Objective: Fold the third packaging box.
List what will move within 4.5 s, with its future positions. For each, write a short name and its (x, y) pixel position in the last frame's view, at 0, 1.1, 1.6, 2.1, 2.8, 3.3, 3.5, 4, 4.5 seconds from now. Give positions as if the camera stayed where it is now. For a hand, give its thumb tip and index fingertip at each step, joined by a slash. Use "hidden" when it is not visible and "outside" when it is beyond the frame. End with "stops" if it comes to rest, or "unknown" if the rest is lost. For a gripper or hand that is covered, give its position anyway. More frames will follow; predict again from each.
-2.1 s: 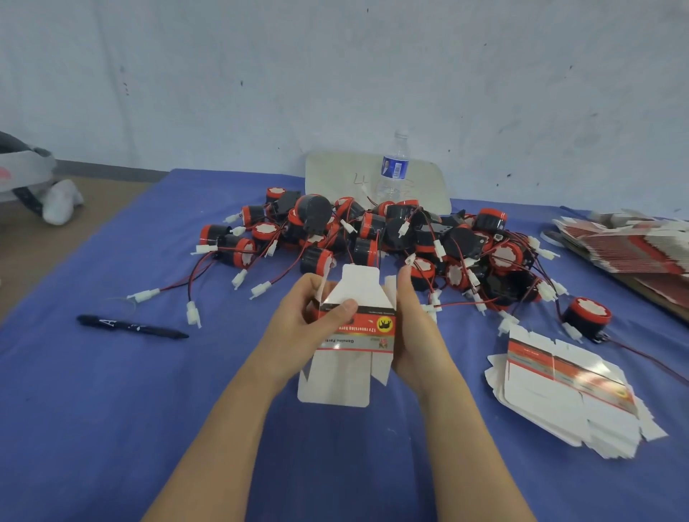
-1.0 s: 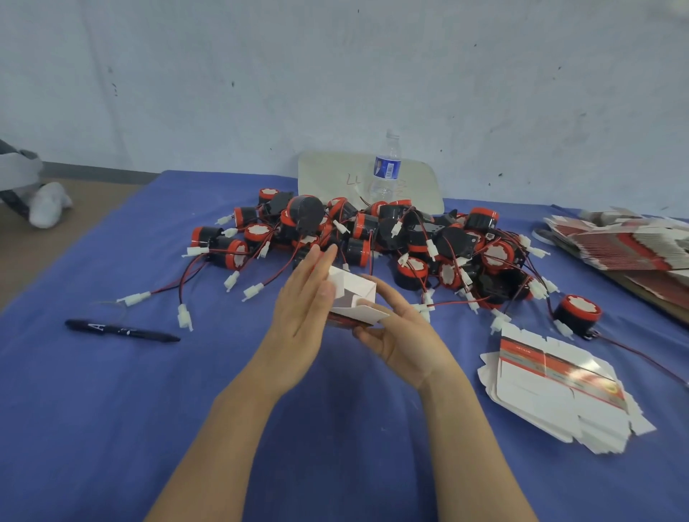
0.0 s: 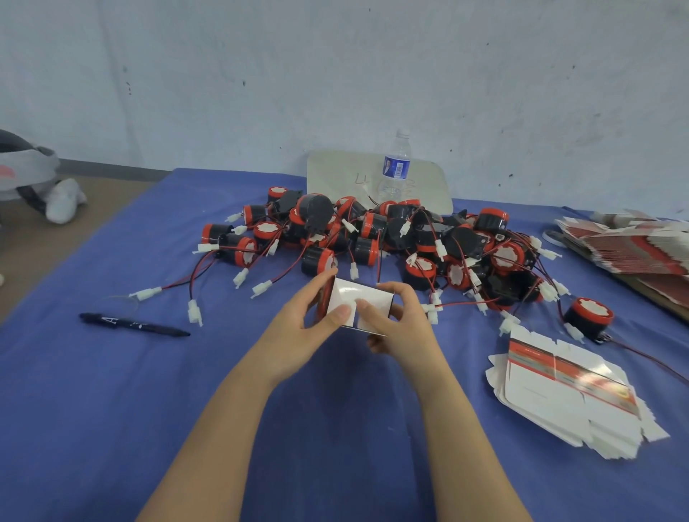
red and white packaging box: (356, 306) (346, 294) (345, 300) (350, 305) (333, 296) (342, 295) (335, 288) (334, 284) (357, 281)
left hand: (351, 304)/(339, 264) (338, 297)/(329, 259) (329, 305)/(331, 266) (336, 308)/(334, 263) (346, 302)/(293, 258) (349, 305)/(312, 259) (351, 298)/(298, 252) (320, 279)/(302, 254) (319, 286)/(334, 286)
right hand: (358, 299)/(372, 288) (349, 291)/(359, 274) (343, 300)/(363, 278) (350, 300)/(363, 282) (355, 294)/(354, 274) (357, 291)/(359, 276) (378, 275)/(356, 270) (351, 290)/(352, 267) (351, 290)/(348, 285)

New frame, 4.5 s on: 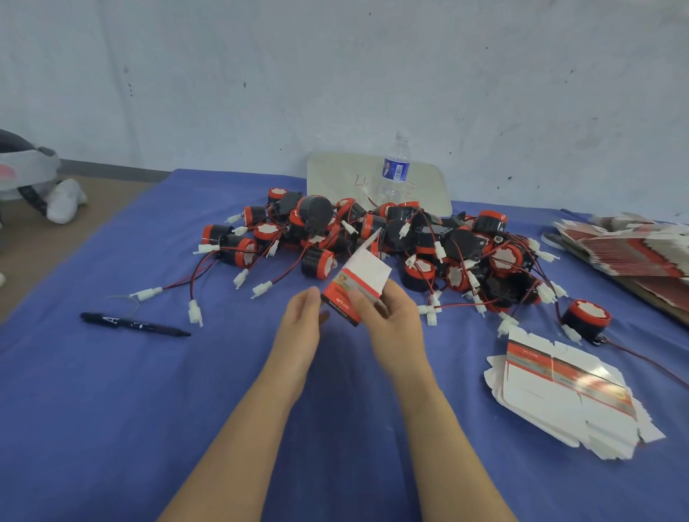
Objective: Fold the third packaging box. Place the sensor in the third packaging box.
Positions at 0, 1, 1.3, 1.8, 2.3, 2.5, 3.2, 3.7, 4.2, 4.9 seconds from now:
red and white packaging box: (356, 282) (341, 342) (337, 338) (338, 336) (340, 339) (338, 335) (327, 332) (323, 320) (315, 314) (316, 317)
black and red wired sensor: (372, 226) (372, 226) (372, 226) (372, 226) (372, 226) (372, 226) (372, 226) (368, 230) (369, 230) (378, 287)
left hand: (319, 287)/(333, 287) (320, 271)/(328, 301) (317, 282)/(314, 275) (328, 291)/(320, 263) (266, 301)/(275, 288) (275, 304)/(280, 299) (295, 287)/(295, 293) (277, 306)/(293, 283) (267, 305)/(277, 281) (269, 306)/(283, 284)
right hand: (350, 291)/(348, 286) (366, 270)/(352, 321) (353, 284)/(339, 291) (352, 288)/(358, 264) (390, 302)/(371, 296) (388, 309)/(371, 303) (373, 305)/(364, 288) (375, 279)/(364, 315) (373, 307)/(366, 290) (434, 313)/(438, 314)

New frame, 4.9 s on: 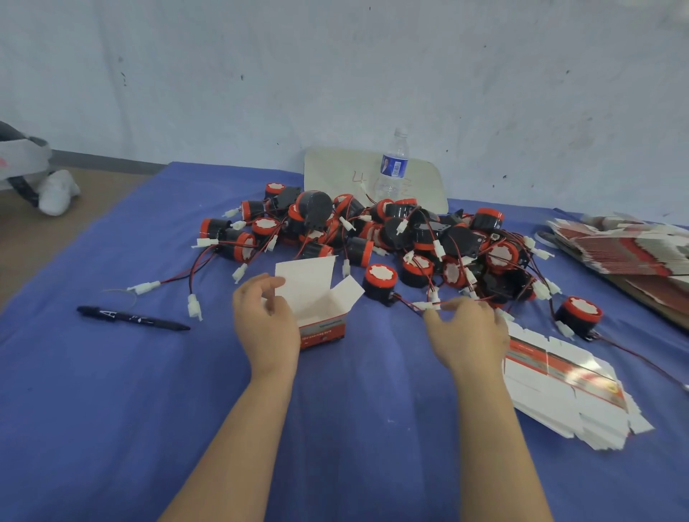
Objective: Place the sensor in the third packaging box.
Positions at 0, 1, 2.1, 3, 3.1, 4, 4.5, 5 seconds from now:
red and white packaging box: (317, 312) (338, 317) (333, 309) (342, 313) (342, 314) (347, 313) stops
black and red wired sensor: (379, 282) (382, 248) (328, 307) (336, 310) stops
left hand: (270, 300)/(284, 278) (292, 299)/(310, 280) (322, 298)/(317, 281) (334, 306)/(316, 283) (335, 306)/(317, 284) (335, 305)/(318, 282) (339, 308)/(323, 287) (340, 307)/(322, 285)
right hand: (433, 308)/(437, 309) (363, 255)/(395, 222) (342, 308)/(338, 303) (354, 291)/(349, 289) (363, 293)/(354, 285) (393, 298)/(376, 282) (371, 284)/(361, 276) (382, 286)/(371, 280)

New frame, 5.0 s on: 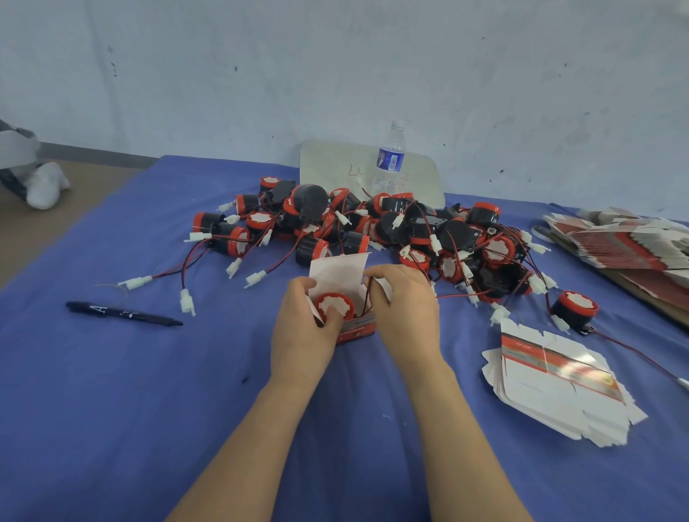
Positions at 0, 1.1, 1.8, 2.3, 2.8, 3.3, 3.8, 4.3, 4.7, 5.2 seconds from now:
red and white packaging box: (344, 308) (338, 306) (340, 307) (341, 306) (341, 307) (340, 298) (336, 308) (339, 308) (342, 308) (343, 292)
left hand: (335, 301)/(317, 280) (333, 304)/(317, 282) (334, 301)/(318, 279) (334, 301)/(318, 280) (336, 304)/(322, 269) (341, 300)/(349, 296) (322, 306)/(295, 263) (323, 305)/(312, 275) (322, 306)/(338, 282) (339, 301)/(332, 275)
right hand: (378, 280)/(366, 274) (367, 286)/(358, 283) (366, 286)/(359, 289) (367, 295)/(352, 296) (358, 301)/(351, 312) (352, 299)/(346, 309) (356, 299)/(350, 287) (364, 302)/(346, 281) (373, 284)/(362, 274) (323, 285)/(336, 291)

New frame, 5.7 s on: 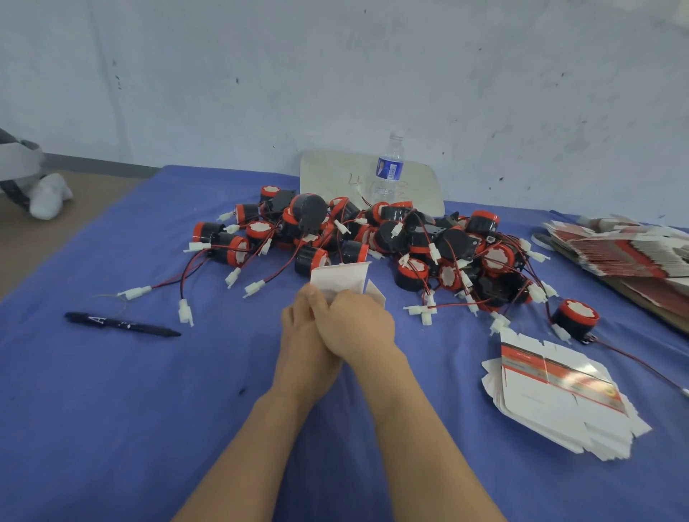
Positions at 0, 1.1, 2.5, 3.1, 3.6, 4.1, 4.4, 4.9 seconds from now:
red and white packaging box: (342, 291) (349, 316) (342, 323) stops
left hand: (345, 322)/(319, 281) (331, 316)/(328, 285) (328, 306)/(333, 297) (329, 318)/(337, 298) (317, 306)/(331, 287) (322, 305)/(303, 279) (321, 307)/(330, 298) (314, 308)/(308, 288)
right hand: (312, 284)/(331, 314) (400, 289)/(380, 279) (352, 308)/(349, 298) (347, 316)/(348, 303) (349, 306)/(345, 305) (358, 313)/(352, 302) (356, 314)/(346, 305) (348, 312)/(347, 301)

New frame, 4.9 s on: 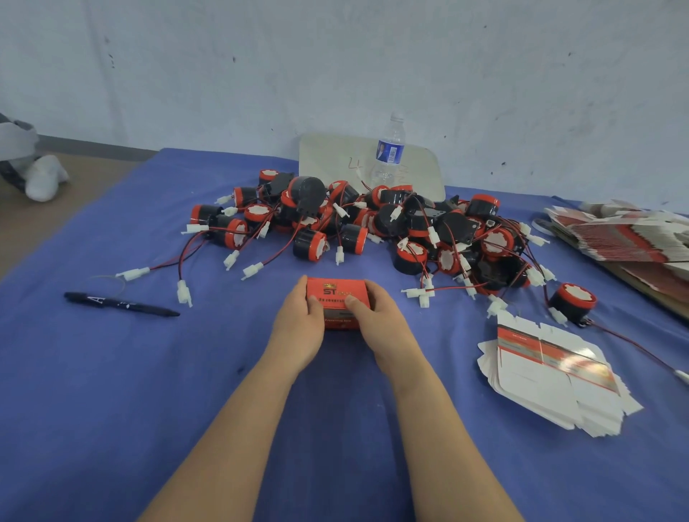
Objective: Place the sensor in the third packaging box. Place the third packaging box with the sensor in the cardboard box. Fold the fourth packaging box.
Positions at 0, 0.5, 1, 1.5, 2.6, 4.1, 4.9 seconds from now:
red and white packaging box: (338, 303) (336, 304) (334, 277) outside hidden hidden hidden
red and white packaging box: (556, 369) (556, 369) (556, 369) (556, 369) (547, 358) (350, 261) (349, 280)
left hand: (312, 290)/(306, 270) (303, 288)/(304, 269) (320, 273)/(305, 251) outside (516, 317)/(494, 299) (343, 287)/(322, 225) (342, 287)/(334, 279)
right hand: (346, 294)/(345, 284) (359, 292)/(347, 283) (349, 280)/(360, 249) outside (587, 376)/(569, 367) (349, 261)/(370, 219) (377, 247)/(353, 246)

